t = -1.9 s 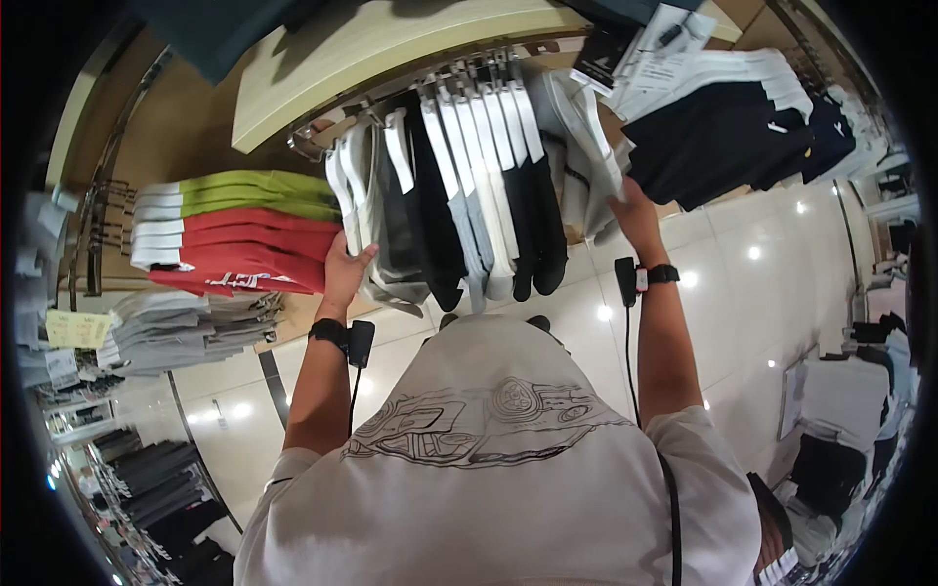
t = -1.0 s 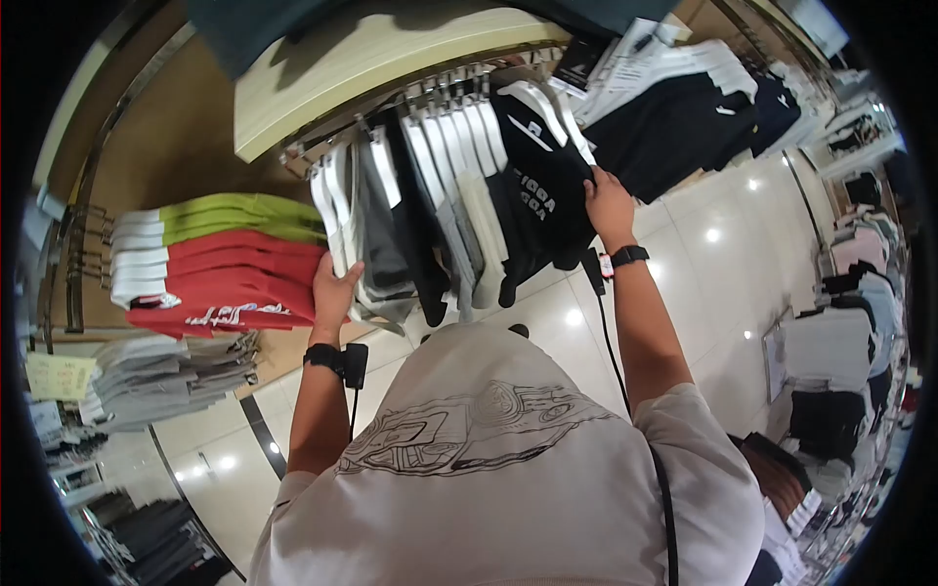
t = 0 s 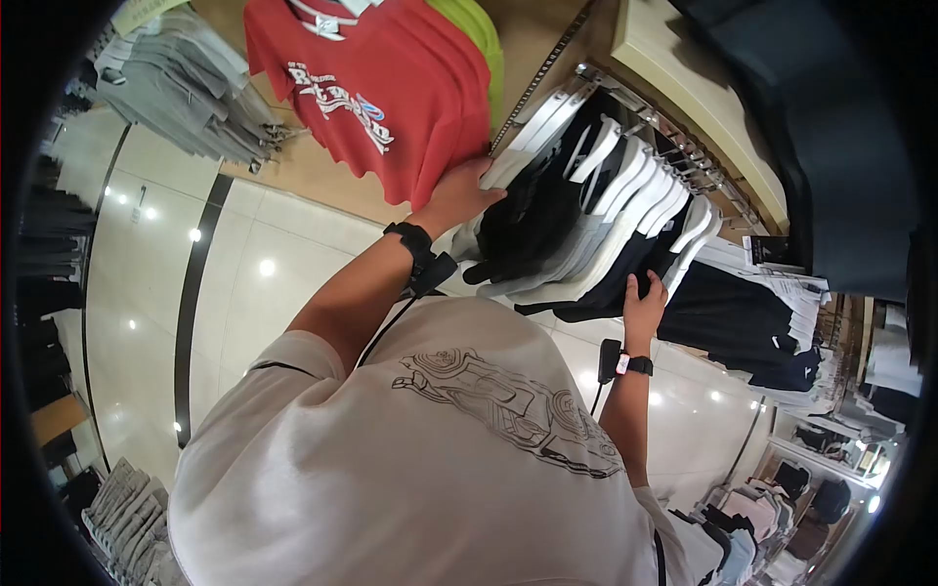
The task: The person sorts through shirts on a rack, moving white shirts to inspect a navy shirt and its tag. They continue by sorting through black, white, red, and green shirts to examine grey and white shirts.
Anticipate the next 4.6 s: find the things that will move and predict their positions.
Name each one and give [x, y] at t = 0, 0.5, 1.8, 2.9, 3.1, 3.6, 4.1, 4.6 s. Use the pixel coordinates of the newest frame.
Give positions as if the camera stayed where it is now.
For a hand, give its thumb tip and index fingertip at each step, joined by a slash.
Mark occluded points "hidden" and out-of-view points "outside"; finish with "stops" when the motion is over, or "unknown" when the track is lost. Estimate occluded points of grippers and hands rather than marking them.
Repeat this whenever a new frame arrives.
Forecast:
black T-shirt with white lettering: [533, 224] [533, 224] [533, 224] [523, 209] [533, 202] [543, 327] [567, 432] [584, 382]
pair of cream printed T-shirts: [501, 176] [503, 168] [517, 167] [503, 164] [504, 160] [510, 160] stops
black T-shirt with white lettering: [623, 278] [628, 276] [649, 269] [651, 285] stops
right hand: [632, 277]/[651, 271] [629, 284]/[649, 275] [614, 297]/[628, 290] [540, 198]/[554, 191] [549, 217]/[565, 200] [586, 418]/[592, 403] [597, 511]/[608, 496] [620, 429]/[631, 418]

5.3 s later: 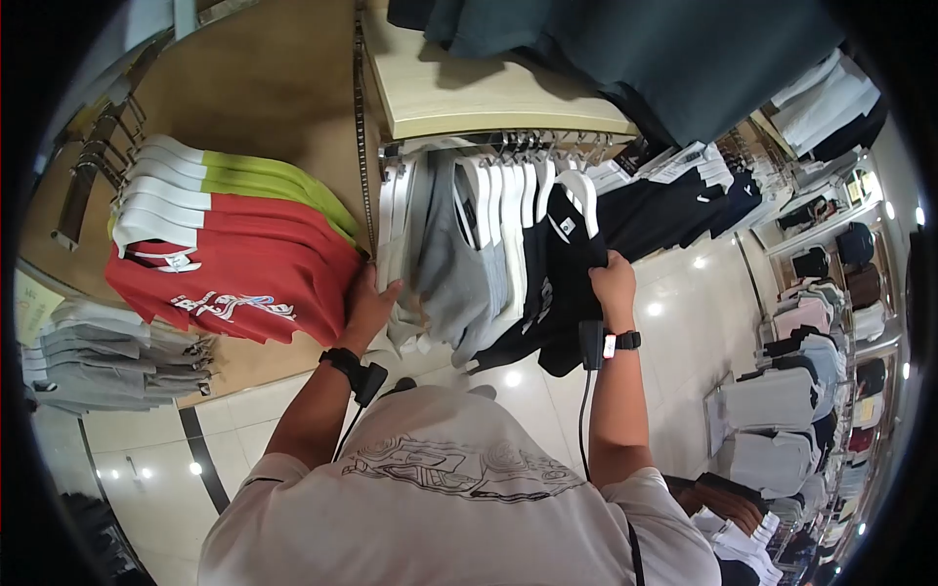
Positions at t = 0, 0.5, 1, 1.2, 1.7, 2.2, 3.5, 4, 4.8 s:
black T-shirt with white lettering: [567, 281] [549, 267] [563, 265] stops
pair of cream printed T-shirts: [393, 249] [397, 251] [405, 266] [403, 268] [413, 268] [406, 274] [622, 391] [615, 266] [568, 221]
left hand: [399, 283]/[383, 265] [403, 287]/[382, 272] [444, 305]/[423, 295] [432, 308]/[413, 296] [390, 309]/[379, 299] [376, 338]/[369, 328] [383, 368]/[380, 368] [354, 380]/[357, 382] [398, 438]/[393, 433]
right hand: [595, 268]/[601, 255] [553, 250]/[566, 233] [432, 284]/[437, 275] [429, 287]/[434, 288] [447, 281]/[459, 274] [427, 268]/[444, 254] [660, 410]/[669, 401] [637, 274]/[647, 269] [568, 218]/[576, 220]

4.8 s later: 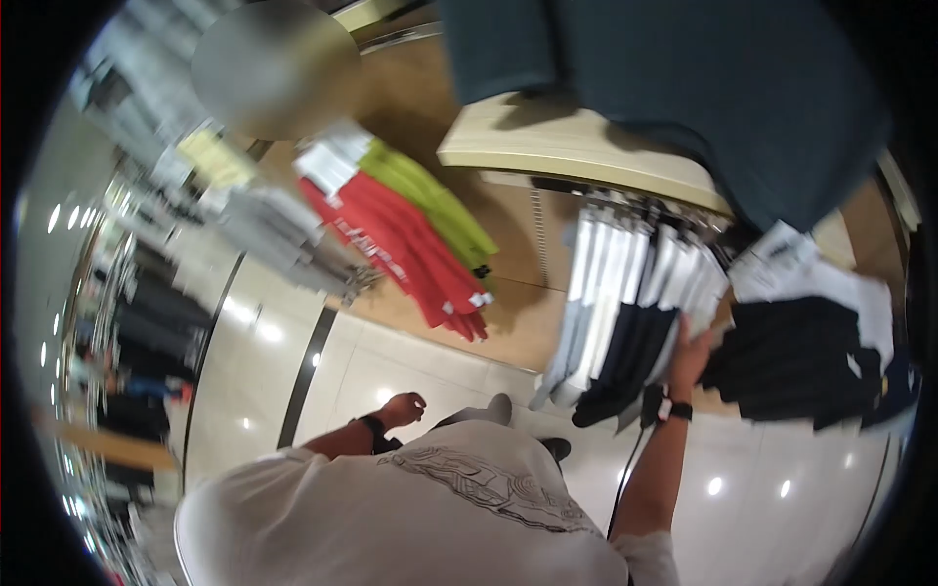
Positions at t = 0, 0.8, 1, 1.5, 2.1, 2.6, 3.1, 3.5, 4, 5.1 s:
pair of cream printed T-shirts: [689, 322] [693, 354] [693, 354] [693, 354] hidden hidden hidden hidden hidden hidden
bunch of red printed T-shirts: [400, 252] [400, 252] [400, 252] [400, 252] [400, 252] [394, 233] [382, 237] [393, 233] [377, 262] [343, 282]
bunch of lime green T-shirts: [428, 202] [428, 202] [428, 202] [428, 202] [428, 202] [428, 202] [428, 202] [428, 202] [428, 202] [373, 202]
left hand: [420, 412]/[423, 408] [405, 402]/[410, 396] [388, 407]/[391, 403] [348, 419]/[346, 417] [331, 401]/[330, 399] [294, 224]/[283, 196] [308, 178]/[308, 152] [312, 170]/[316, 150] [288, 213]/[289, 194] [261, 249]/[259, 229]
right hand: [683, 317]/[698, 325] [588, 500]/[598, 502] [567, 522]/[576, 519] [504, 402]/[509, 400] [368, 267]/[375, 241] [346, 201]/[351, 162] [332, 199]/[341, 169] [328, 190]/[338, 165] [295, 227]/[316, 195] [339, 163]/[336, 133]

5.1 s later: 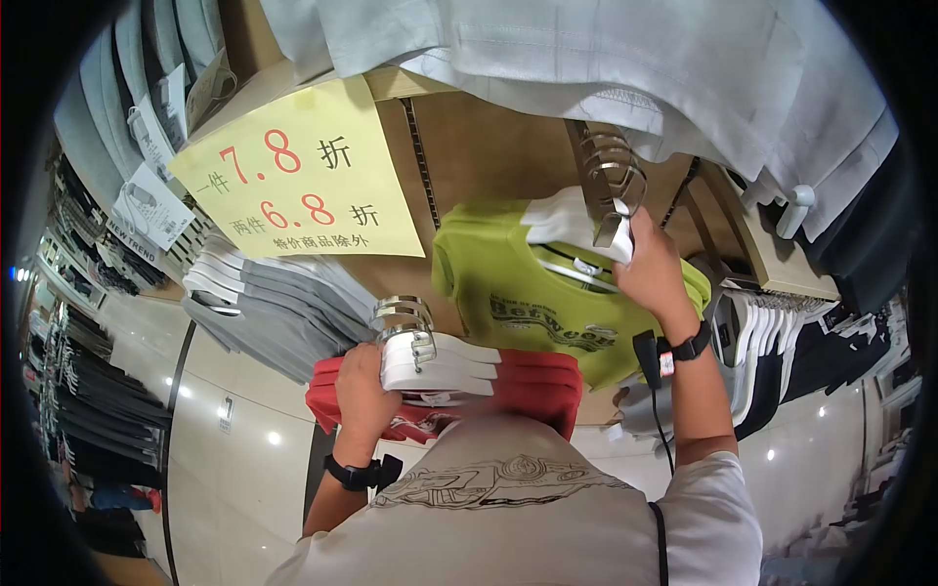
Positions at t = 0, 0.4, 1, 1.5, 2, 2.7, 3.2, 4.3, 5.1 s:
bunch of red printed T-shirts: [447, 390] [448, 387] [466, 371] [488, 348] [536, 310] [526, 304] [491, 245] [455, 233] [455, 233]
bunch of lime green T-shirts: [550, 293] [564, 319] [611, 333] [652, 396] [642, 450] [636, 425] [588, 358] [552, 334] [550, 332]
left hand: [387, 379]/[384, 347] [389, 371]/[391, 345] [420, 332]/[429, 300] [474, 284]/[486, 261] [524, 232]/[532, 214] [505, 231]/[513, 204] [543, 244]/[534, 206] [524, 273]/[519, 227] [516, 296]/[518, 250]
right hand: [620, 257]/[623, 213] [624, 275]/[627, 240] [661, 290]/[666, 243] [703, 392]/[720, 371] [694, 436]/[709, 419] [695, 417]/[707, 400] [676, 299]/[673, 253] [607, 285]/[599, 237] [613, 287]/[602, 247]

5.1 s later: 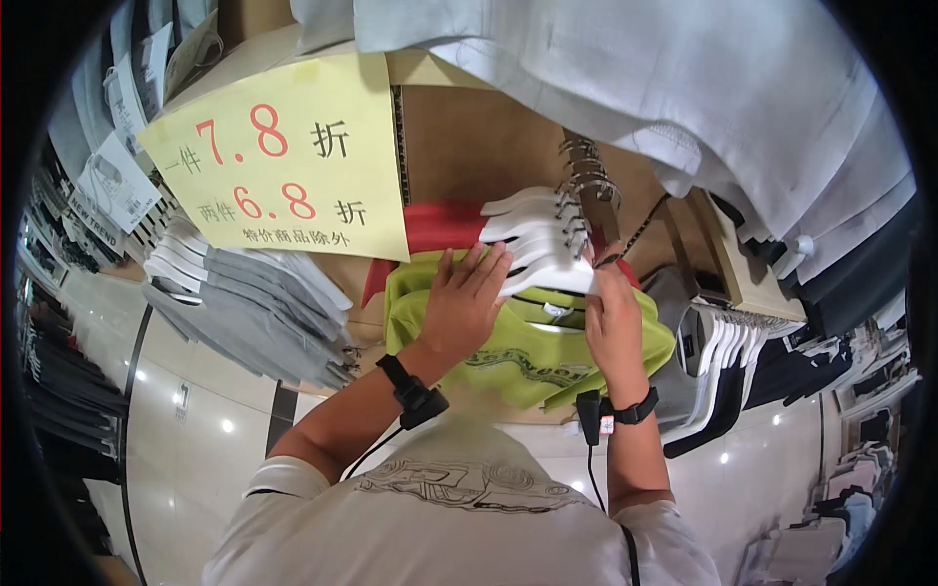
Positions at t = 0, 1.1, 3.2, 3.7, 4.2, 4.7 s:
bunch of red printed T-shirts: [440, 230] [447, 239] [418, 256] stops
bunch of lime green T-shirts: [528, 340] [516, 344] [490, 343] stops
left hand: [497, 302]/[505, 257] [484, 235]/[474, 208] [317, 518]/[311, 515] [289, 565]/[286, 563] [286, 542]/[290, 542] [266, 559]/[264, 556]
right hand: [597, 300]/[591, 261] [608, 252]/[605, 241] [521, 509]/[518, 512] [490, 565]/[493, 561] [471, 535]/[471, 535] [420, 564]/[421, 560]

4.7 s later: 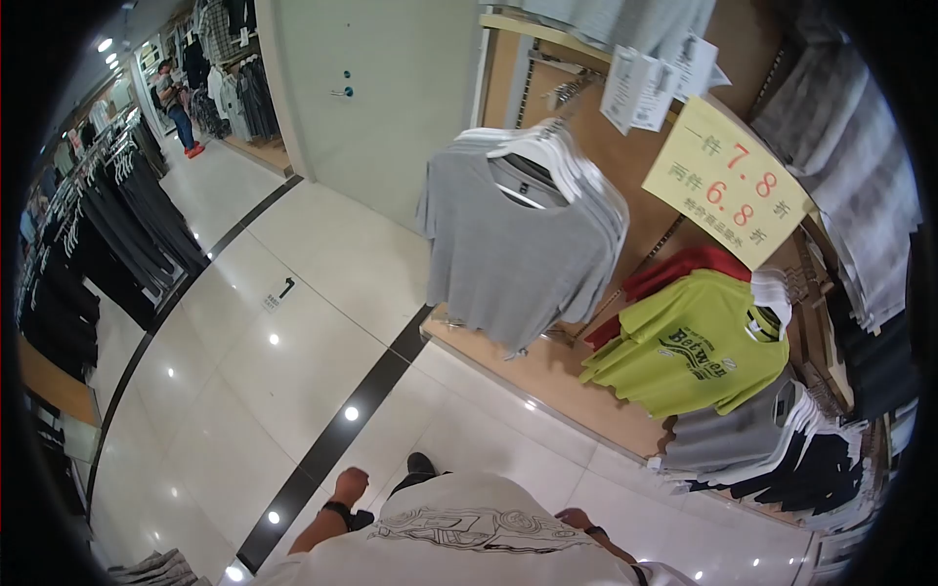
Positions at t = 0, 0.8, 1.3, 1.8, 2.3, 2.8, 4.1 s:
bunch of grey T-shirts: [513, 256] [513, 256] [513, 256] [495, 237] [516, 242] [521, 245] [512, 245]
left hand: [367, 485]/[365, 481] [345, 430]/[349, 427] [387, 299]/[393, 290] [483, 132]/[488, 124] [493, 143]/[492, 137] [499, 144]/[498, 137] [477, 139]/[483, 141]
right hand: [555, 524]/[553, 521] [567, 288]/[581, 267] [559, 202]/[579, 166] [561, 211]/[573, 173] [565, 196]/[574, 170] [568, 200]/[577, 169] [550, 184]/[573, 157]

